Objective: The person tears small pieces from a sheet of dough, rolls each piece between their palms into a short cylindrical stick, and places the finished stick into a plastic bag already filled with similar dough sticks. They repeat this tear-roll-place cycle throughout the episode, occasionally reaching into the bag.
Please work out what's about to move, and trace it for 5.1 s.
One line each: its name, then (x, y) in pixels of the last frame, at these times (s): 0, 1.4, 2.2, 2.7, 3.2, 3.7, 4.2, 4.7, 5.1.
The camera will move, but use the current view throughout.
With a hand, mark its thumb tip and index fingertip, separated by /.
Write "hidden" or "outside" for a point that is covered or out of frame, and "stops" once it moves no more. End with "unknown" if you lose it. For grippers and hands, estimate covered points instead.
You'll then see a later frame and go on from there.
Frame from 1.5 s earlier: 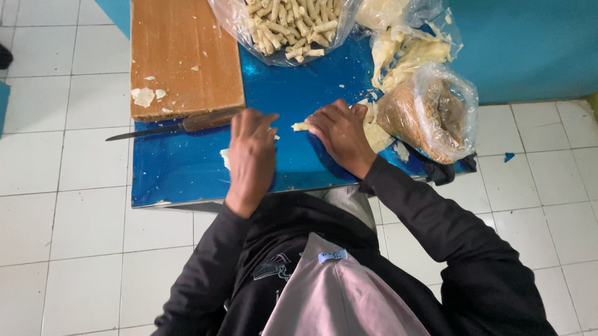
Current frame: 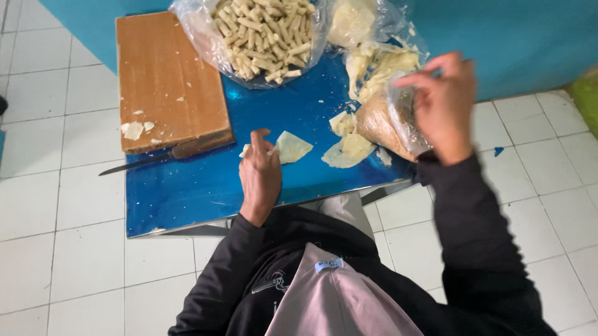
left hand: (273, 152)/(267, 132) (279, 156)/(266, 132) (277, 155)/(264, 130) (272, 154)/(261, 129) (273, 154)/(261, 129) (277, 150)/(262, 128) (286, 151)/(273, 129) (287, 155)/(282, 136) (287, 155)/(284, 140)
right hand: (428, 92)/(400, 83) (335, 113)/(312, 117) (329, 120)/(307, 113) (425, 122)/(421, 122) (438, 111)/(418, 120) (312, 117)/(299, 127) (326, 149)/(296, 148) (337, 154)/(319, 156) (314, 142)/(308, 144)

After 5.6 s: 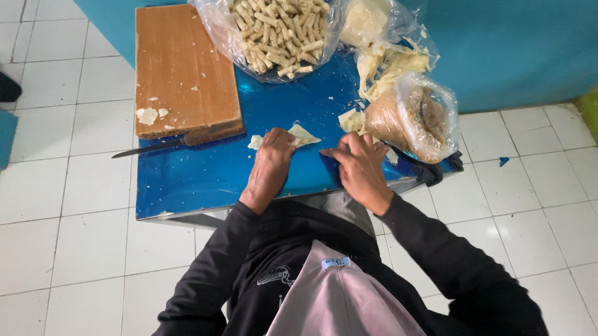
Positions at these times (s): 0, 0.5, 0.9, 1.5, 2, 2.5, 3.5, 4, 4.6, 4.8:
thin dough wrapper piece: (302, 137) (299, 138) (299, 136) (297, 135) (297, 136) (298, 132) (296, 114) (287, 139) (283, 143) (282, 134)
left hand: (292, 148)/(293, 139) (298, 158)/(295, 142) (290, 137)/(292, 132) (296, 140)/(294, 138) (292, 132)/(293, 129) (295, 137)/(292, 130) (255, 133)/(257, 127) (282, 142)/(286, 128) (281, 143)/(283, 142) (268, 141)/(266, 135)
right hand: (344, 164)/(324, 154) (304, 150)/(311, 141) (304, 136)/(306, 133) (300, 145)/(304, 140) (302, 141)/(304, 133) (303, 137)/(305, 130) (301, 119)/(299, 116) (296, 135)/(290, 133) (296, 149)/(288, 136) (293, 141)/(284, 123)

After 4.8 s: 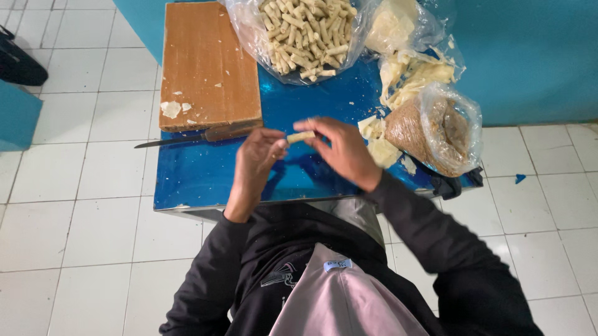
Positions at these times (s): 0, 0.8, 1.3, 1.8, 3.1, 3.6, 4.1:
thin dough wrapper piece: hidden (367, 159) (359, 153) (319, 156) (321, 152) (331, 154) (329, 155)
small dough scrap: hidden (302, 147) (301, 152) (286, 150) hidden hidden hidden
left hand: (284, 141)/(282, 135) (291, 150)/(287, 147) (290, 151)/(290, 147) (279, 153)/(275, 145) (320, 180)/(319, 157) (329, 187)/(321, 157) (329, 186)/(321, 157)
right hand: (309, 143)/(302, 125) (382, 153)/(377, 141) (360, 150)/(361, 138) (333, 152)/(325, 131) (331, 153)/(325, 128) (397, 98)/(400, 95) (355, 150)/(327, 149)

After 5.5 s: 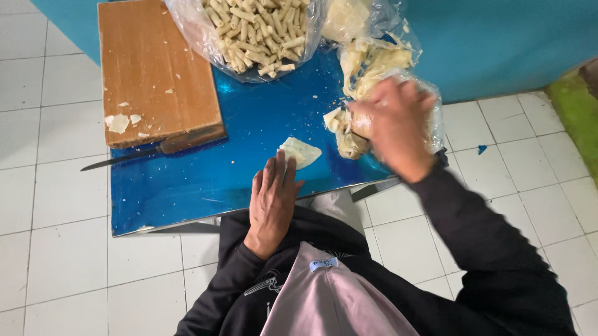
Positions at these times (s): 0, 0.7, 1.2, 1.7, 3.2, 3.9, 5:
left hand: (298, 184)/(290, 159) (297, 180)/(291, 157) (293, 174)/(290, 158) (285, 166)/(273, 157) (281, 162)/(272, 150) (297, 170)/(290, 145) (304, 177)/(295, 155)
right hand: (378, 125)/(353, 115) (416, 126)/(412, 124) (296, 155)/(299, 152) (335, 166)/(308, 153) (329, 137)/(330, 137) (335, 159)/(319, 149) (312, 161)/(309, 154)

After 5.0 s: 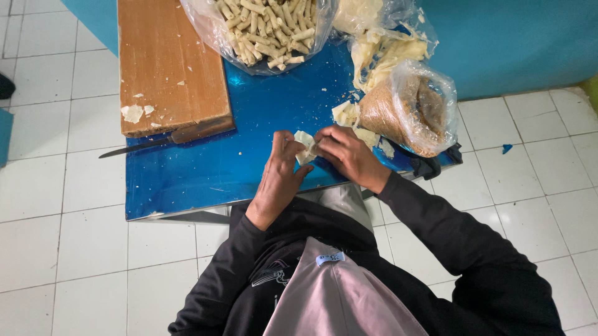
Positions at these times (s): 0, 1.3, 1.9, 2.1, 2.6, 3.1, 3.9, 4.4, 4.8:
thin dough wrapper piece: (306, 147) (301, 143) (302, 141) (299, 143) (300, 139) (302, 138) (299, 130) (292, 151) (294, 155)
left hand: (311, 170)/(303, 147) (297, 157)/(293, 140) (299, 149)/(297, 140) (297, 155)/(297, 141) (297, 152)/(298, 136) (298, 143)/(299, 132) (288, 138)/(287, 119) (286, 166)/(288, 151) (292, 156)/(294, 152)
right hand: (320, 154)/(316, 147) (308, 149)/(309, 145) (307, 150)/(310, 144) (307, 144)/(308, 139) (310, 141)/(311, 134) (316, 140)/(310, 132) (308, 135)/(303, 126) (303, 152)/(298, 142) (376, 84)/(351, 83)

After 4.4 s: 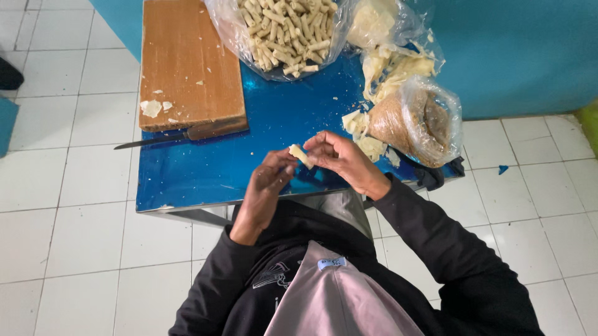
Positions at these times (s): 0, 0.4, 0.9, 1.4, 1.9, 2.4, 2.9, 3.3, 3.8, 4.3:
left hand: (294, 169)/(297, 154) (300, 160)/(302, 156) (298, 151)/(301, 141) (297, 148)/(299, 143) (293, 149)/(300, 141) (295, 151)/(300, 144) (302, 158)/(293, 152) (306, 154)/(300, 142) (304, 158)/(301, 151) (302, 158)/(298, 150)
right hand: (311, 156)/(306, 147) (384, 96)/(360, 93) (383, 91)/(376, 92) (335, 150)/(301, 139) (332, 160)/(302, 141) (330, 164)/(303, 146) (333, 162)/(299, 150) (311, 162)/(305, 138) (339, 136)/(333, 117) (377, 93)/(378, 91)

